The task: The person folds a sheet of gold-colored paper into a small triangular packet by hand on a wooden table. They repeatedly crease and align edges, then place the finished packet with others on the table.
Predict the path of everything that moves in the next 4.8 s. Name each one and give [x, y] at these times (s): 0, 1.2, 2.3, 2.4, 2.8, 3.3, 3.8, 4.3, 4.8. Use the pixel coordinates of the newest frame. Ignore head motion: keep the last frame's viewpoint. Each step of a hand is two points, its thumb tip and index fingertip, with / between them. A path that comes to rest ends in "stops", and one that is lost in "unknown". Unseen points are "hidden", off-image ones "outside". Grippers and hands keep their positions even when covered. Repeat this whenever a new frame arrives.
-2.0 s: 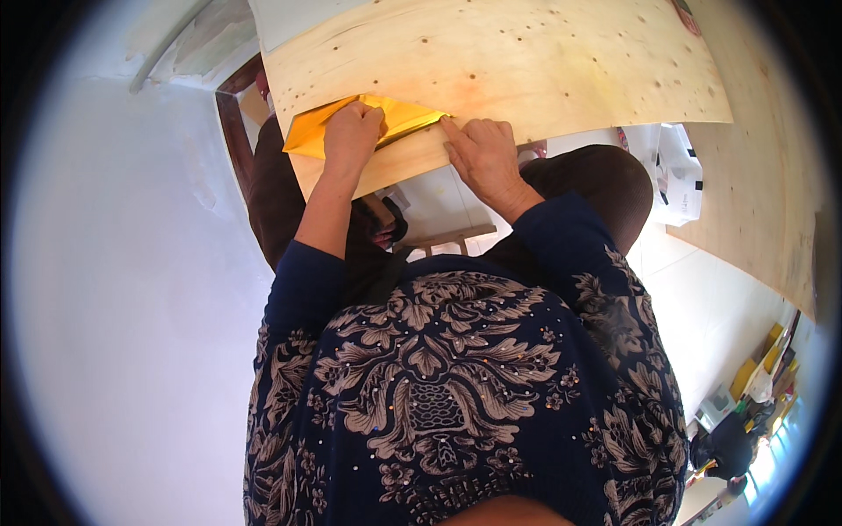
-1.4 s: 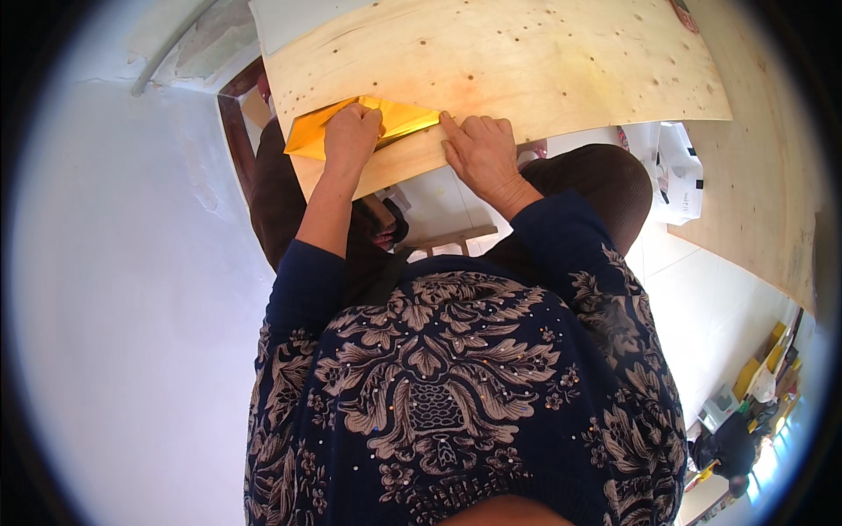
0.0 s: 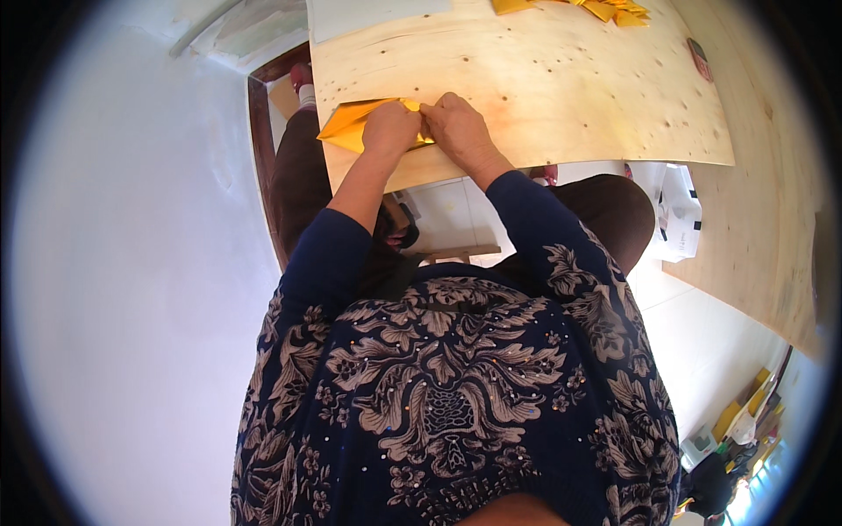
gold foil paper sheet: [362, 124] [383, 114] [382, 128] [383, 128] [391, 127] [395, 125] [400, 120] [401, 120] [395, 124]
left hand: [415, 116]/[405, 122] [412, 149]/[404, 126] [452, 159]/[426, 108] [453, 164]/[431, 112] [457, 170]/[446, 125] [459, 172]/[450, 124] [444, 188]/[437, 143] [445, 187]/[437, 143] [439, 195]/[422, 149]
right hand: [425, 120]/[424, 117] [426, 121]/[423, 114] [430, 124]/[431, 120] [433, 127]/[431, 119] [453, 141]/[459, 110] [469, 167]/[481, 128] [466, 163]/[476, 123] [466, 164]/[480, 128] [424, 141]/[425, 114]

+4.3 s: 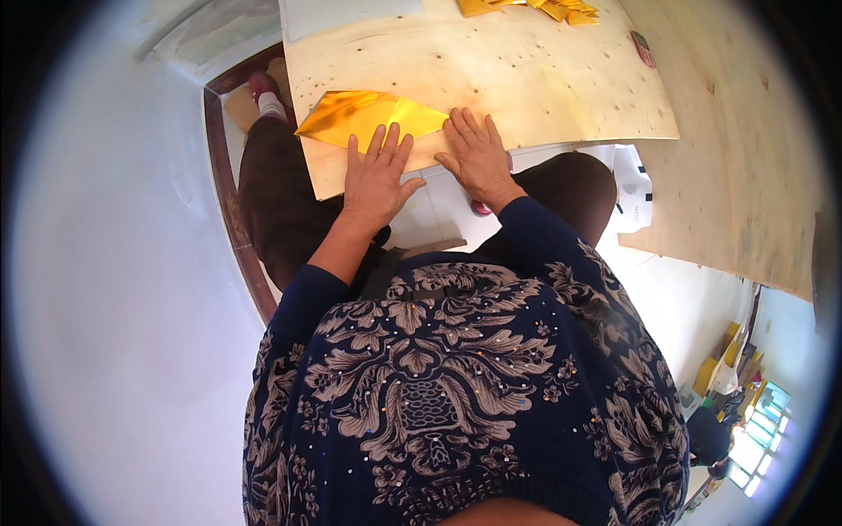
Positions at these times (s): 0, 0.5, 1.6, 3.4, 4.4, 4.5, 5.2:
gold foil paper sheet: [372, 116] [366, 120] [365, 123] [397, 136] [404, 138] [400, 138] [409, 132]
left hand: [419, 179]/[409, 136] [414, 188]/[395, 143] [337, 97]/[329, 97] [387, 150]/[386, 138] [392, 150]/[358, 114] [383, 154]/[345, 120] [401, 142]/[398, 107]
right hand: [438, 156]/[450, 121] [396, 135]/[395, 109] [397, 125]/[392, 109] [411, 150]/[408, 135] [426, 144]/[445, 106] [426, 144]/[446, 106] [406, 142]/[426, 103]

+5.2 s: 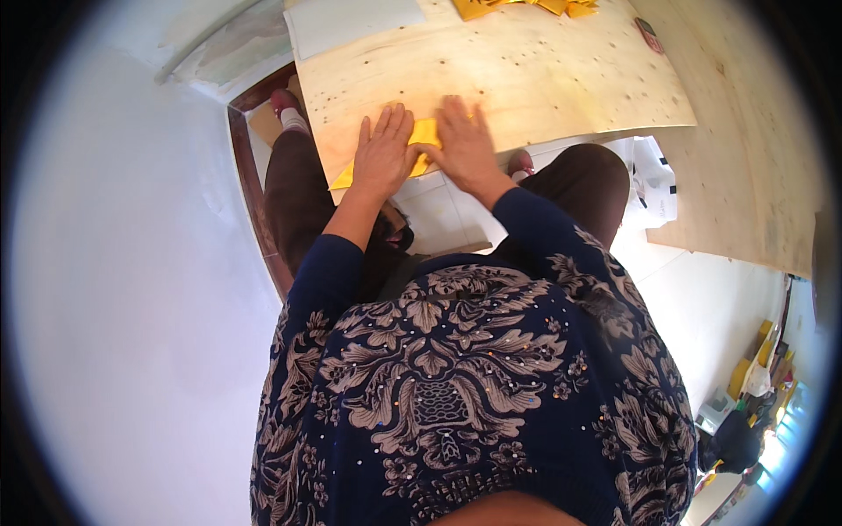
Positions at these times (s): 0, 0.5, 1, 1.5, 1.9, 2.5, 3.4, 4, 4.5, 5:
gold foil paper sheet: [422, 137] [418, 143] [405, 149] [411, 147] [408, 149] [403, 144] [400, 141] [402, 141] [411, 136] [390, 136]
left hand: [416, 147]/[410, 114] [411, 154]/[383, 118] [388, 183]/[361, 142] [395, 191]/[399, 151] [397, 189]/[397, 148] [389, 178]/[389, 150] [378, 144]/[364, 148] [378, 145]/[364, 147] [395, 151]/[399, 138] [400, 159]/[397, 143]
right hand: [419, 147]/[435, 109] [436, 148]/[447, 111] [440, 145]/[451, 108] [434, 170]/[438, 129] [429, 184]/[421, 158] [422, 168]/[421, 160] [422, 141]/[434, 130] [423, 137]/[437, 132] [424, 137]/[436, 134] [392, 155]/[392, 126]

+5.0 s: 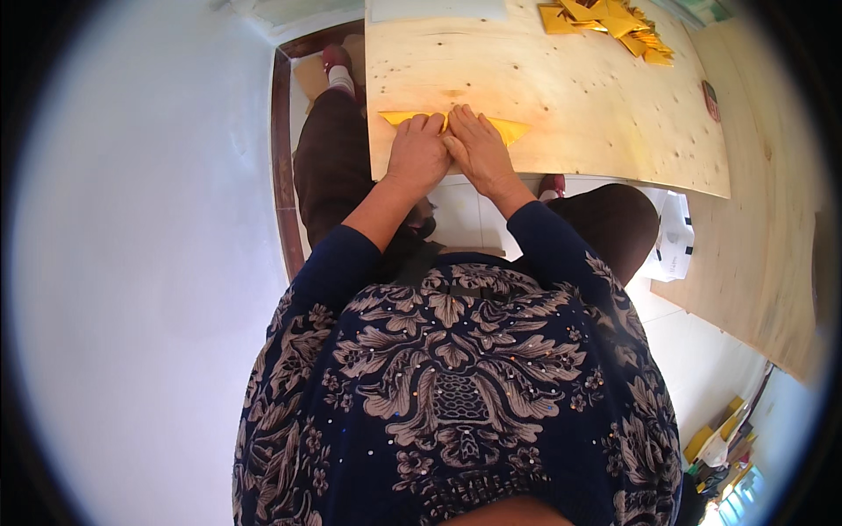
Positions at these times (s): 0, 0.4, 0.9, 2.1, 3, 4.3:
gold foil paper sheet: [446, 122] [436, 126] [455, 126] [442, 126] [469, 132] [462, 156]
left hand: [450, 149]/[451, 131] [412, 144]/[405, 117] [479, 151]/[463, 110] [429, 144]/[409, 106] [438, 145]/[436, 115] [441, 181]/[448, 139]
right hand: [443, 142]/[450, 113] [446, 151]/[453, 119] [448, 154]/[447, 121] [451, 151]/[462, 112] [510, 125]/[516, 122] [510, 161]/[516, 166]

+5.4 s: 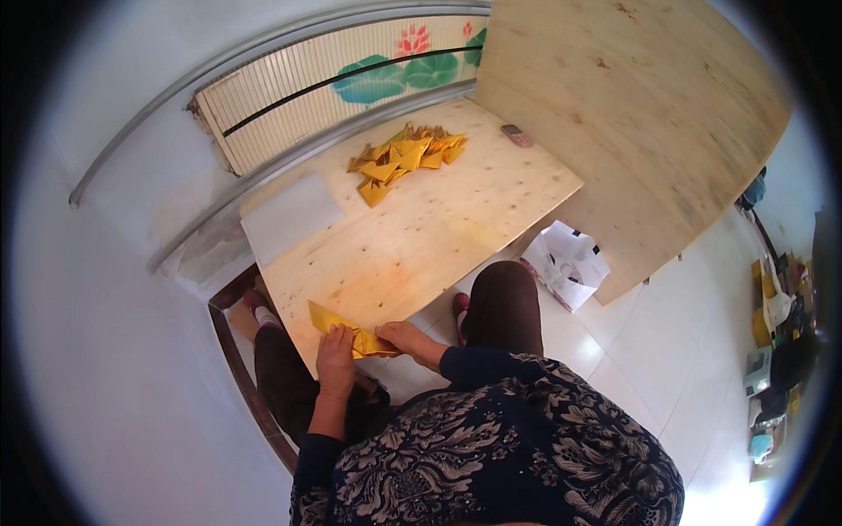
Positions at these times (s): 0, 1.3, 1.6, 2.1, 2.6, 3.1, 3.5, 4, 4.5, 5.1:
gold foil paper sheet: [358, 338] [335, 313] [336, 315] [334, 311] [335, 305] [336, 305] [335, 306] [334, 304] [341, 296] [342, 296]
left hand: [349, 344]/[348, 329] [327, 331]/[326, 310] [338, 357]/[326, 334] [344, 348]/[343, 340] [340, 348]/[335, 342] [353, 369]/[350, 354] [365, 364]/[354, 343] [366, 354]/[348, 336] [365, 348]/[350, 328] [366, 351]/[357, 327]
right hand: [375, 332]/[376, 339] [353, 321]/[338, 312] [356, 330]/[343, 320] [358, 336]/[345, 327] [350, 334]/[349, 327] [347, 329]/[352, 321] [346, 330]/[353, 321] [346, 329]/[351, 320] [367, 313]/[359, 308] [365, 315]/[360, 309]

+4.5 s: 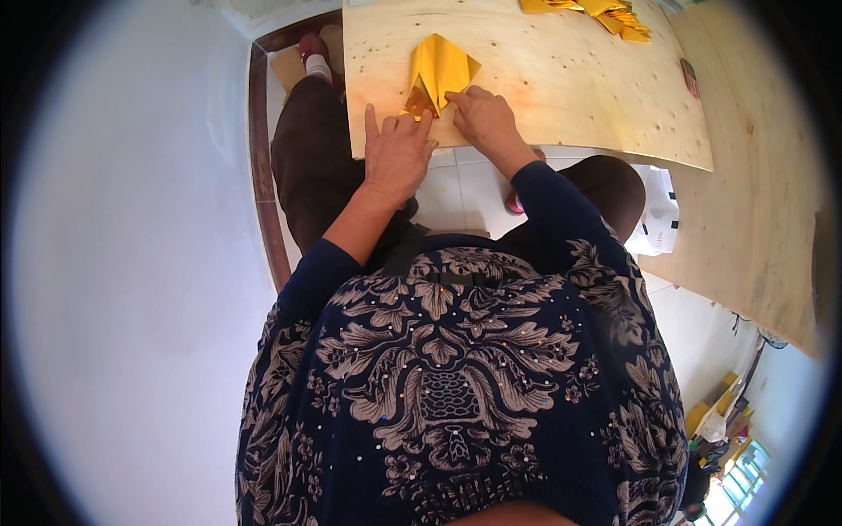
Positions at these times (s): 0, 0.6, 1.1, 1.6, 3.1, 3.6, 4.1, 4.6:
gold foil paper sheet: [438, 75] [438, 76] [431, 76] [430, 77] [441, 76] [451, 106] [458, 117] [581, 175]
left hand: [432, 146]/[428, 115] [431, 150]/[437, 118] [432, 152]/[437, 119] [433, 152]/[438, 118] [417, 144]/[415, 114] [415, 154]/[425, 171] [456, 141]/[461, 142] [559, 198]/[552, 183]
right hand: [456, 109]/[449, 99] [453, 110]/[449, 101] [437, 85]/[443, 87] [431, 86]/[438, 89] [416, 127]/[414, 102] [446, 166]/[433, 151] [501, 143]/[490, 135] [576, 195]/[569, 184]

